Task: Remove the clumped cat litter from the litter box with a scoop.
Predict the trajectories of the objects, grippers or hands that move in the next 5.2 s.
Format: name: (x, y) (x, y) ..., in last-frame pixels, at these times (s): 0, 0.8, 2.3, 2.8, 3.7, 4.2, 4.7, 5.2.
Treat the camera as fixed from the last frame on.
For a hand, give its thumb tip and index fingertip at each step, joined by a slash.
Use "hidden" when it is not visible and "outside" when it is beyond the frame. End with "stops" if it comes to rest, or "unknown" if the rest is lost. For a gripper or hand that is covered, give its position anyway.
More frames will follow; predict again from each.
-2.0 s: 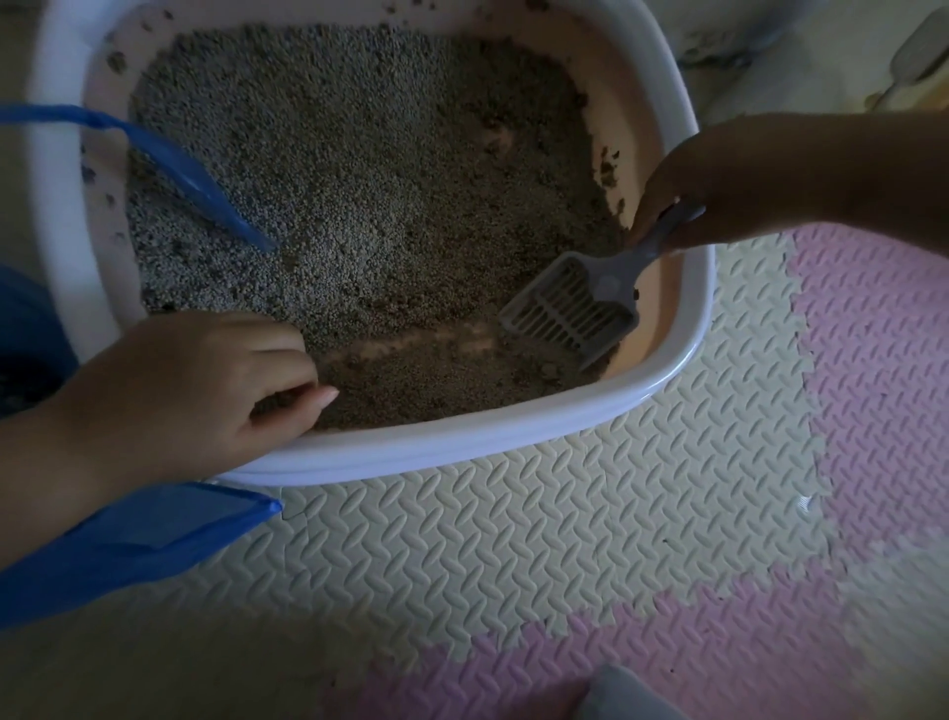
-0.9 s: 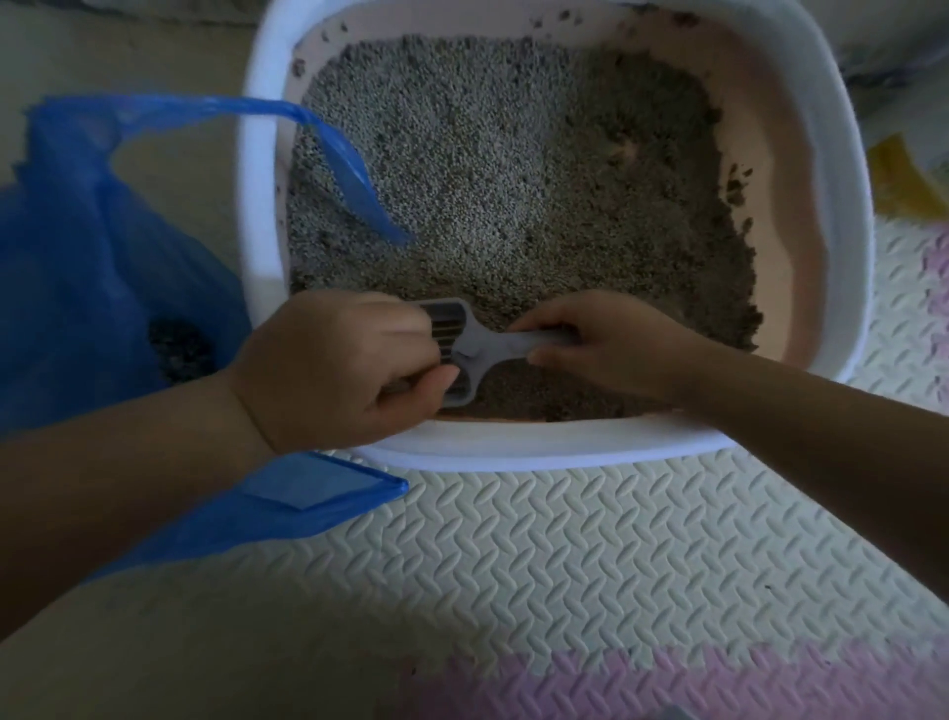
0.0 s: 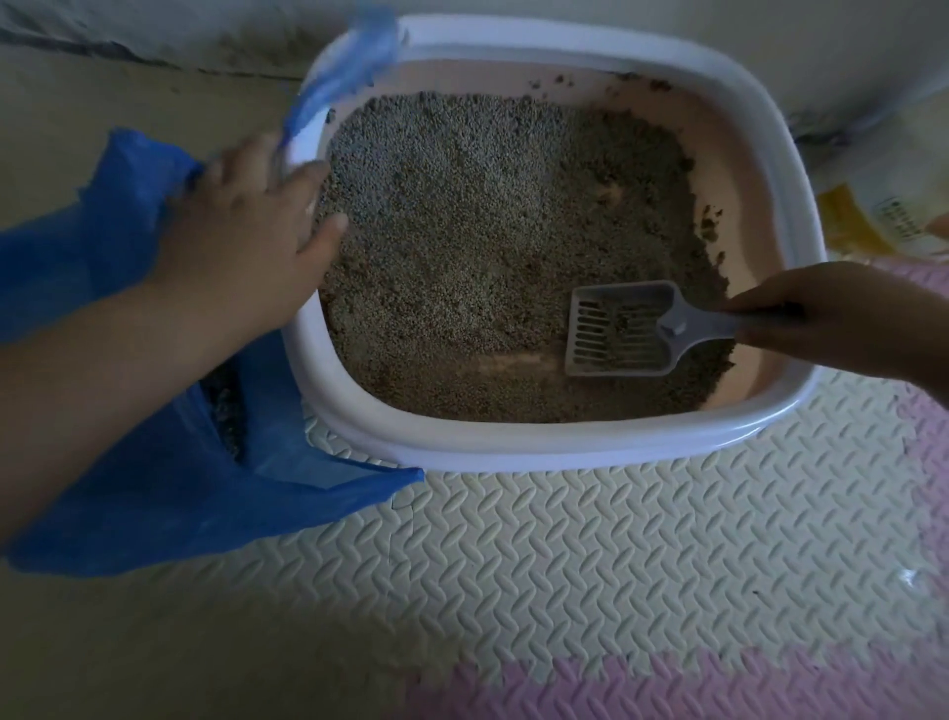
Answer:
gray slotted litter scoop: (675, 327) (463, 286) (656, 266) (615, 290) (433, 292) (507, 281) (558, 269) (568, 272)
blue plastic bag: (171, 423) (183, 452) stops
left hand: (343, 214)/(308, 154) (329, 219)/(283, 137) (326, 223)/(285, 133) (322, 219)/(285, 134) (296, 215)/(286, 139) stops
right hand: (731, 330)/(699, 310) (504, 297)/(499, 299) (701, 328)/(683, 303) (675, 333)/(654, 305) (476, 286)/(452, 272) (562, 308)/(536, 283) (609, 322)/(587, 285) (622, 308)/(602, 273)

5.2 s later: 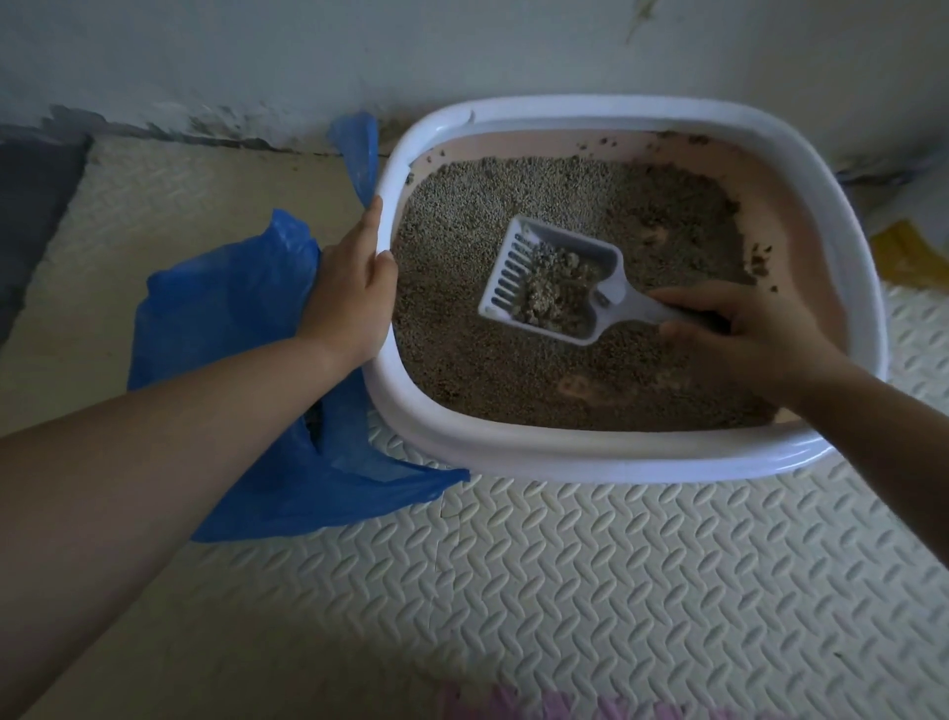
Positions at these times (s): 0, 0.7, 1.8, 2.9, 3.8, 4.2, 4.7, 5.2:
gray slotted litter scoop: (608, 297) (499, 343) (629, 312) (606, 339) (368, 357) (296, 350) (222, 360) (178, 367)
blue plastic bag: (279, 434) (279, 434) (279, 434) (249, 420) (182, 450) (141, 468) (142, 469) (132, 477)
left hand: (383, 249)/(379, 193) (382, 255)/(377, 194) (383, 271)/(371, 217) (263, 324)/(295, 270) (175, 385)/(144, 419) (121, 414)/(115, 439) (119, 429)/(119, 446) (119, 433)/(123, 450)
right hand: (660, 328)/(640, 297) (537, 326)/(510, 328) (682, 361)/(656, 326) (662, 381)/(647, 353) (428, 355)/(401, 351) (344, 329)/(328, 328) (290, 330)/(256, 311) (245, 331)/(210, 312)

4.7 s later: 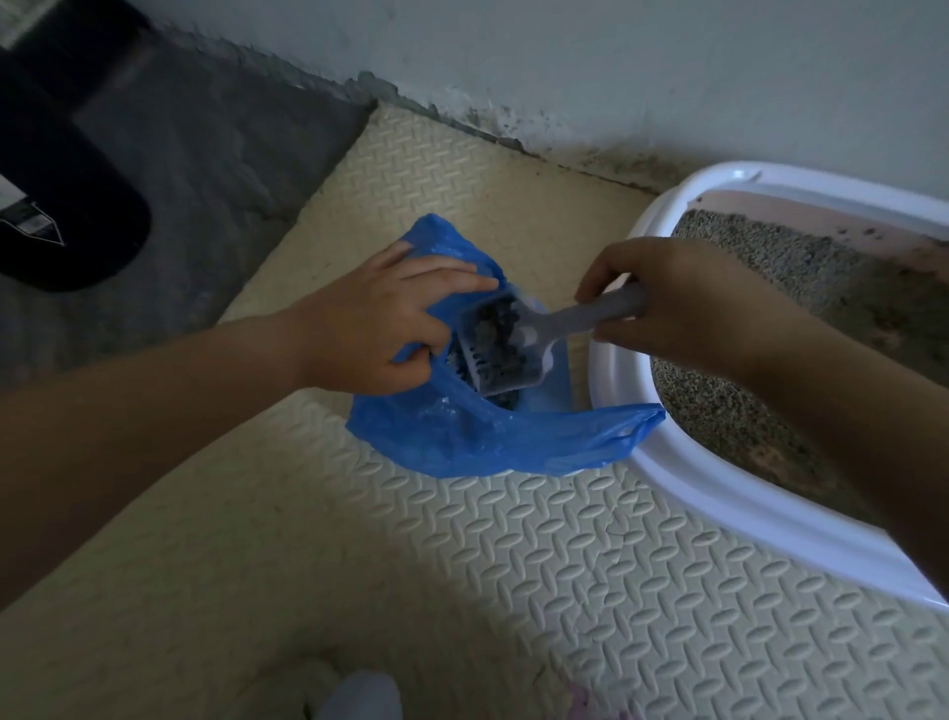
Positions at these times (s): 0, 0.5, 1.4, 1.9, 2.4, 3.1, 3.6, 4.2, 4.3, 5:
gray slotted litter scoop: (531, 330) (515, 325) (753, 357) outside outside outside (942, 355) outside outside (937, 417)
blue plastic bag: (460, 398) (459, 402) (501, 403) (606, 322) stops
left hand: (429, 357)/(418, 370) (430, 360)/(422, 375) (533, 338)/(542, 337) (750, 371)/(758, 332) (693, 401)/(711, 369) (708, 401)/(711, 375) (764, 379)/(754, 367) (733, 394)/(749, 362) (732, 393)/(750, 363) (756, 385)/(758, 363)
right hand: (600, 324)/(581, 299) (580, 315)/(567, 291) (911, 395)/(923, 363) outside outside outside (915, 392)/(916, 394) outside outside outside/(948, 449)

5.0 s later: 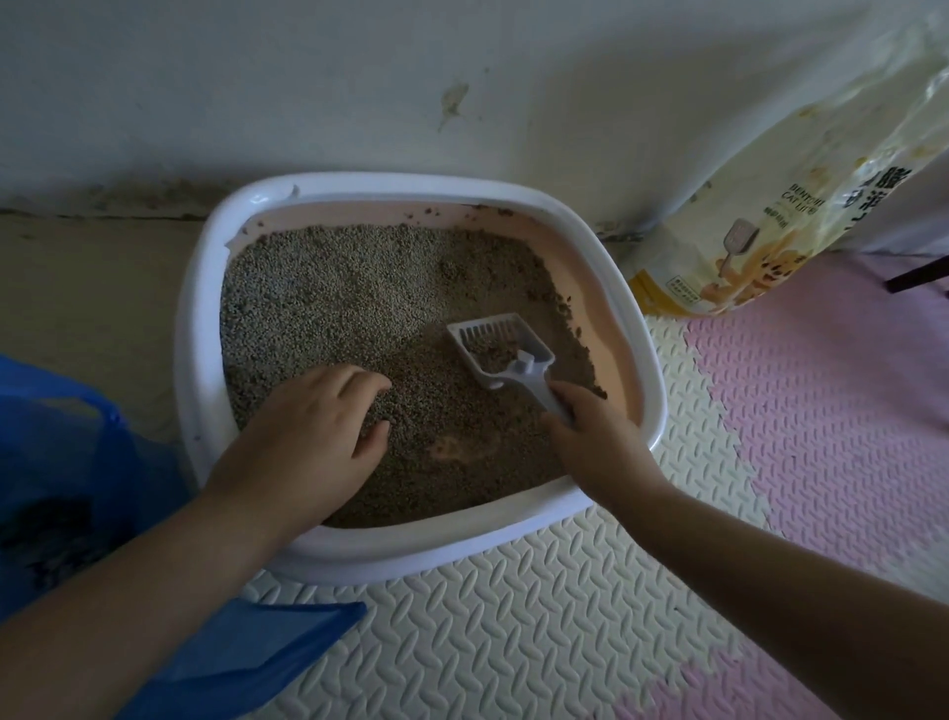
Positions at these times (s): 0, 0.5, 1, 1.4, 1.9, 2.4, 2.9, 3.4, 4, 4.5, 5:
gray slotted litter scoop: (522, 365) (468, 288) (495, 310) (532, 333) (518, 345) (496, 363) (431, 391) (340, 372) (472, 362) (483, 357) (484, 362)
left hand: (383, 422)/(380, 390) (388, 417)/(388, 391) (384, 409)/(384, 388) (352, 447)/(346, 425) (306, 446)/(290, 382) (305, 444)/(280, 368) (255, 420)/(172, 343) (254, 423)/(182, 336) (251, 414)/(182, 335) (261, 417)/(186, 337) (261, 417)/(186, 336)
right hand: (547, 407)/(539, 385) (476, 330)/(479, 321) (527, 374)/(523, 348) (574, 391)/(565, 363) (559, 376)/(552, 347) (538, 393)/(534, 365) (470, 385)/(462, 372) (381, 378)/(370, 357) (517, 387)/(501, 355) (528, 392)/(518, 355) (526, 401)/(512, 365)

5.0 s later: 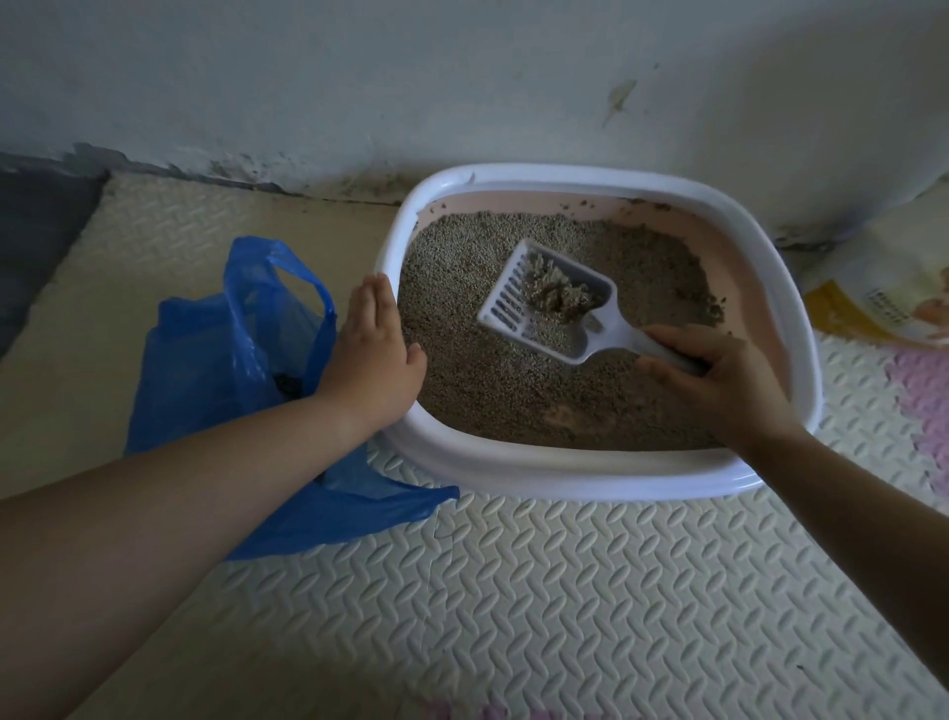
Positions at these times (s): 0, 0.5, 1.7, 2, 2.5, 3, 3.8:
gray slotted litter scoop: (601, 324) (590, 335) (418, 385) (337, 390) (253, 392) (232, 392) (522, 321)
blue plastic bag: (259, 389) (259, 389) (262, 457) (255, 468) (252, 465) (251, 466) (316, 508)
left hand: (414, 338)/(379, 269) (419, 336)/(381, 269) (216, 420)/(239, 424) (169, 452)/(181, 462) (174, 452)/(186, 464) (178, 438)/(187, 451) (333, 398)/(363, 365)
right hand: (635, 363)/(630, 333) (632, 377)/(623, 342) (479, 403)/(456, 372) (393, 388)/(367, 367) (297, 370)/(297, 337) (278, 368)/(260, 346) (601, 296)/(597, 287)

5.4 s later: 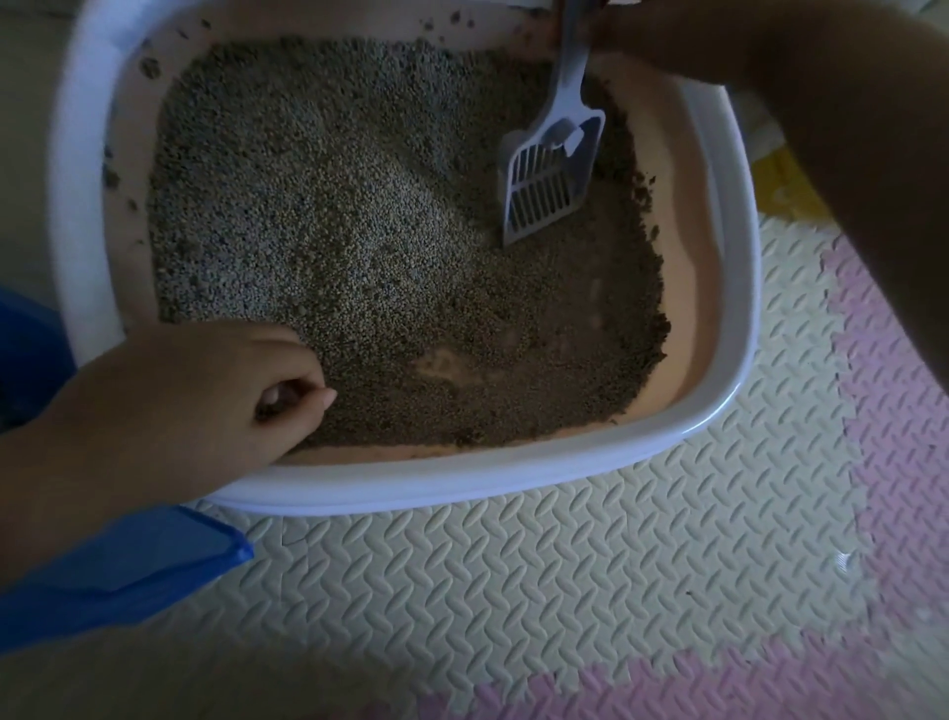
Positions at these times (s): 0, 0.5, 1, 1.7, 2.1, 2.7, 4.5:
gray slotted litter scoop: hidden (599, 137) (610, 182) (622, 285) (605, 304) (508, 346) hidden
left hand: (335, 389)/(316, 413) (332, 394)/(313, 417) (331, 391)/(313, 411) (333, 389)/(315, 416) (330, 390)/(313, 418) (324, 393)/(295, 416) (318, 402)/(283, 423)

